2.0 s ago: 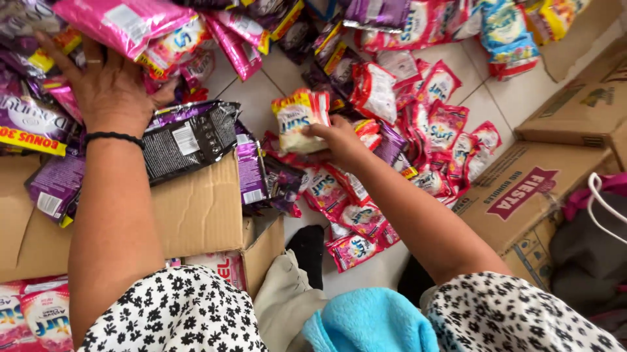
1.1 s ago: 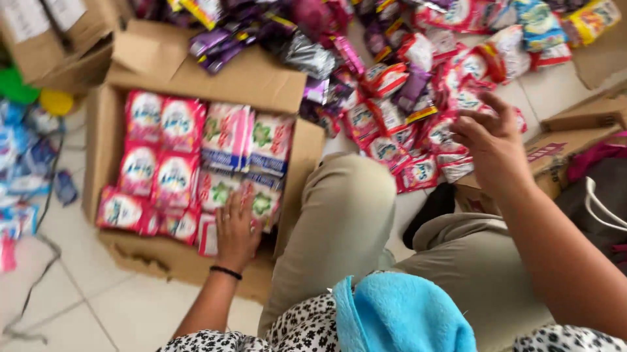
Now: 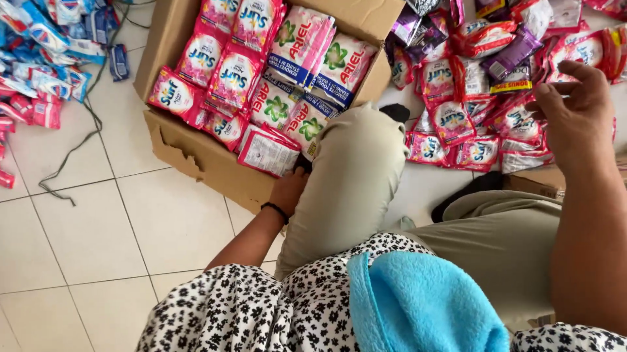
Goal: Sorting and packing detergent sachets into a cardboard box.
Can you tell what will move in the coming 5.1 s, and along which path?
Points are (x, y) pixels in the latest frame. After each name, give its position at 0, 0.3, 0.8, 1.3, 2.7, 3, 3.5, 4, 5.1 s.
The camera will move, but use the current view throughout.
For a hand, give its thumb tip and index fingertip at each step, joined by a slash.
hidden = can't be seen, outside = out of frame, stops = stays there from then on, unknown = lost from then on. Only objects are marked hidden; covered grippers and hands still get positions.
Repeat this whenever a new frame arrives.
pink Surf sachet strip: (526, 156) (526, 156) (526, 156) (526, 156) (526, 156) (545, 165) (525, 168) (604, 154) outside
left hand: (307, 188)/(308, 180) (311, 169)/(308, 142) (267, 112)/(242, 91) (258, 94)/(236, 70) (491, 179)/(496, 172) (514, 180)/(525, 162) (518, 170)/(514, 168) (591, 146)/(587, 143) (556, 129)/(573, 94)
right hand: (544, 90)/(563, 71) (568, 100)/(585, 85) (576, 125)/(589, 112) (587, 118)/(602, 106) outside outside outside outside outside

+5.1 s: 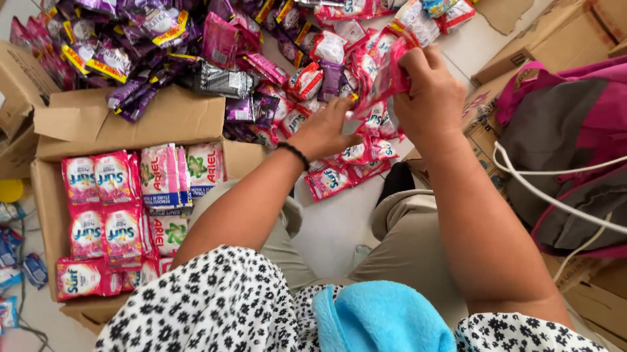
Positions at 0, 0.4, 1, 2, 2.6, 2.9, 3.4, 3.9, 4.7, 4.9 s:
pink Surf sachet strip: (382, 80) (357, 71) (345, 67) (329, 85) (393, 79) (384, 71) (361, 110) (325, 120) (329, 161) (288, 148)
left hand: (358, 131)/(349, 102) (322, 73)/(323, 76) (329, 32)/(337, 38) unknown
right hand: (400, 81)/(403, 68) (396, 81)/(405, 77) (362, 81)/(374, 41) (342, 116)/(336, 97) (405, 48)/(407, 38) (386, 61)/(380, 54) (372, 72)/(370, 68) (342, 142)/(343, 122) (347, 147)/(352, 127) (340, 153)/(348, 131)

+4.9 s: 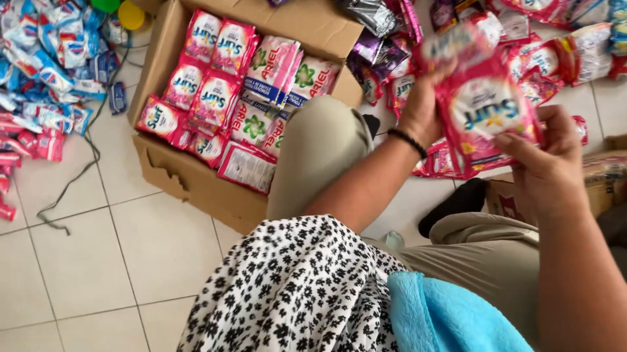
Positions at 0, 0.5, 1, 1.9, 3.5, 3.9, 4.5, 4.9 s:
pink Surf sachet strip: (480, 103) (298, 77) (212, 118) (188, 61) (200, 49) stops
pink Surf sachet strip: (437, 162) (437, 162) (437, 162) (437, 162) (437, 162) (437, 162) (412, 154) (435, 155)
right hand: (499, 141)/(522, 125) (334, 106)/(340, 80) (255, 116)/(261, 101) (266, 90)/(262, 80) (499, 118)/(512, 108) (518, 131)/(521, 122) (492, 126)/(495, 128) (512, 116)/(516, 116)

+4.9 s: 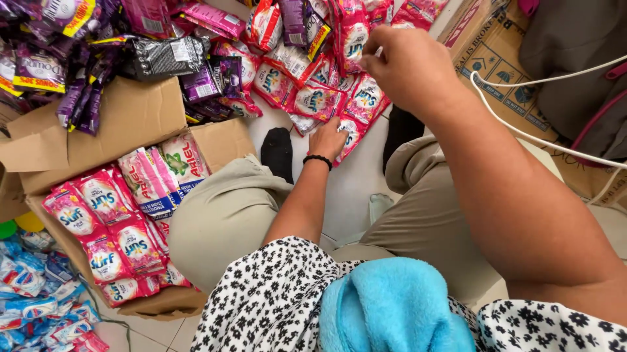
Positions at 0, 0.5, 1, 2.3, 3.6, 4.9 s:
pink Surf sachet strip: (353, 119) (334, 133) (232, 191) (253, 190) (240, 151) (115, 202)
left hand: (342, 133)/(337, 125) (325, 87)/(319, 81) (210, 133)/(197, 122) (312, 107)/(314, 66) (227, 98)/(241, 93) (130, 3)/(147, 19)
right hand: (364, 61)/(369, 53) (388, 81)/(357, 60) (345, 46)/(338, 27) (287, 88)/(297, 71) (335, 63)/(327, 39) (302, 122)/(279, 105)

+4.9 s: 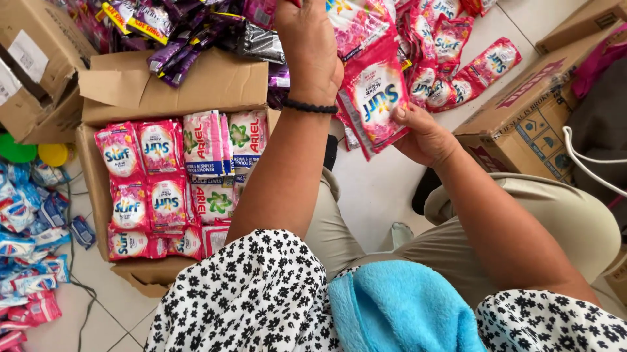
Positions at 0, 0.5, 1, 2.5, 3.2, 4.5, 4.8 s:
pink Surf sachet strip: (367, 68) (368, 56) (324, 82) (172, 248) (159, 245) (145, 238) (145, 238)
right hand: (401, 109)/(374, 97) (419, 69)/(412, 60) (371, 65)/(367, 54) (240, 262)/(234, 243) (292, 138)/(280, 129) (541, 71)/(536, 80) (473, 68)/(479, 60)

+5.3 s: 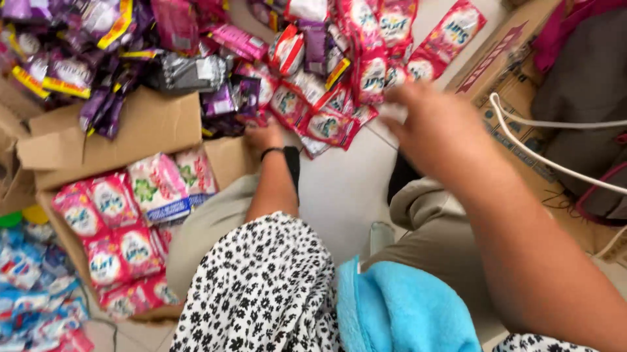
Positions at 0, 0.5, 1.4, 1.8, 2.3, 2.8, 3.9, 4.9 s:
pink Surf sachet strip: (258, 117) (276, 124) (291, 129) (312, 93) (340, 105) (277, 111) (316, 115) (313, 110)
left hand: (269, 119)/(250, 124) (302, 135)/(295, 128) (279, 94)/(296, 110) (298, 109)/(294, 94) (310, 121)/(308, 115) (250, 72)/(239, 68) (226, 68)/(306, 46) (310, 86)/(316, 79)
right hand: (381, 121)/(390, 102) (363, 135)/(370, 111) (323, 103)/(325, 96) (331, 80)/(347, 31) (382, 25)/(393, 4) (305, 108)/(293, 69) (329, 64)/(328, 44) (320, 102)/(326, 100)

